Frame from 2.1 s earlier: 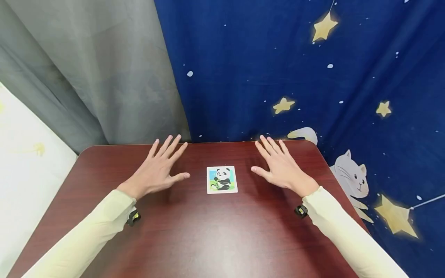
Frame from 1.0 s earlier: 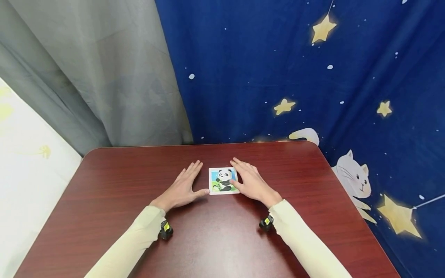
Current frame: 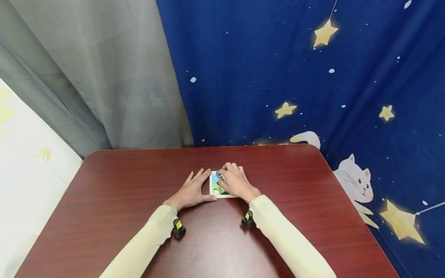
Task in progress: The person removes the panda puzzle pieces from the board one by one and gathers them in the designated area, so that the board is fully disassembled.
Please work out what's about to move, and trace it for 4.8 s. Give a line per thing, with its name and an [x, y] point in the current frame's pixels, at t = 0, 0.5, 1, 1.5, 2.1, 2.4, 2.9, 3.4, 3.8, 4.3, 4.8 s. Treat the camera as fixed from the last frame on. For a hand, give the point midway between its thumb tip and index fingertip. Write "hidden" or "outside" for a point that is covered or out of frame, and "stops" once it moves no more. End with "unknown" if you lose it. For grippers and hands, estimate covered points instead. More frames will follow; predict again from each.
blue sky corner puzzle piece: [216, 177] [216, 177] [216, 177] [216, 177] [216, 177] [216, 177] [216, 177] [236, 172] [245, 173] [246, 173] hidden
right hand: [213, 178] [212, 178] [211, 178] [212, 177] [210, 176] [210, 176] [212, 176] [233, 170] [241, 171] [240, 169] [228, 171]

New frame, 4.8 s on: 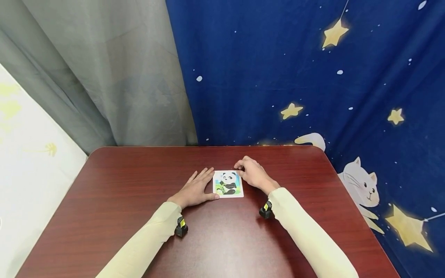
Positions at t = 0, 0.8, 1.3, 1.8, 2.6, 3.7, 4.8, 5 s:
white panda face puzzle piece: [227, 176] [227, 176] [227, 176] [228, 177] [228, 176] [239, 168] [261, 172] [261, 172]
right hand: [232, 171] [223, 177] [222, 178] [222, 178] [221, 177] [236, 167] [259, 171] [259, 170]

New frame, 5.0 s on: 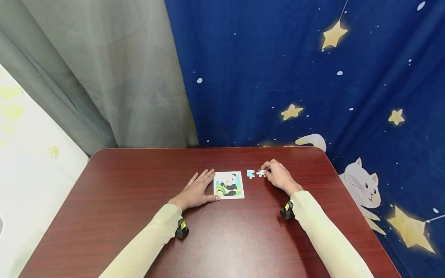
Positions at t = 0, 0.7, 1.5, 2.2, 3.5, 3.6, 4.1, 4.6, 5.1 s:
panda ear and sky corner puzzle piece: [236, 178] [236, 178] [236, 178] [237, 177] [253, 170] [258, 170] [272, 170] [275, 175] [274, 174]
right hand: [260, 171] [246, 168] [233, 178] [231, 179] [250, 167] [254, 166] [269, 168] stops

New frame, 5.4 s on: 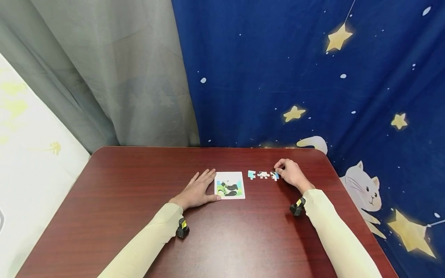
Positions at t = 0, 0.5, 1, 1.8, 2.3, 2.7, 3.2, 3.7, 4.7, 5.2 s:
right hand: [272, 169] [260, 165] [236, 174] [218, 185] [216, 185] [215, 186] [216, 186] [217, 183] stops

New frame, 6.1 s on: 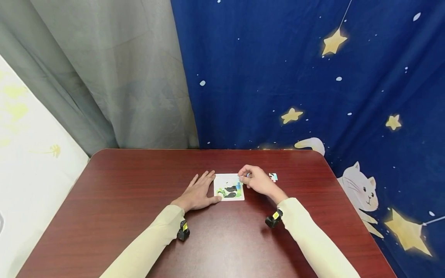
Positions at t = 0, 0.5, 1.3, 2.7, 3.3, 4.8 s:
blue and green bamboo puzzle piece: [239, 181] [252, 187] [252, 188] hidden hidden hidden
right hand: [235, 178] [249, 184] [249, 182] [225, 186] [225, 186] [230, 180]

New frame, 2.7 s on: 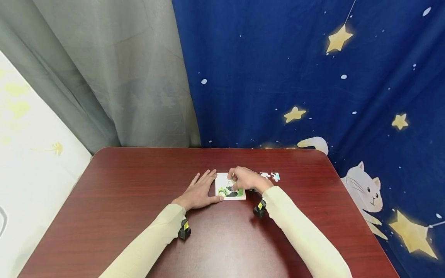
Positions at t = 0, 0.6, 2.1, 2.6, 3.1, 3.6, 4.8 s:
black and white panda chest puzzle piece: [231, 186] [231, 185] [235, 185] [250, 186] [264, 189] stops
right hand: [226, 185] [227, 185] [232, 179] [248, 181] [263, 184] [269, 185] [259, 178]

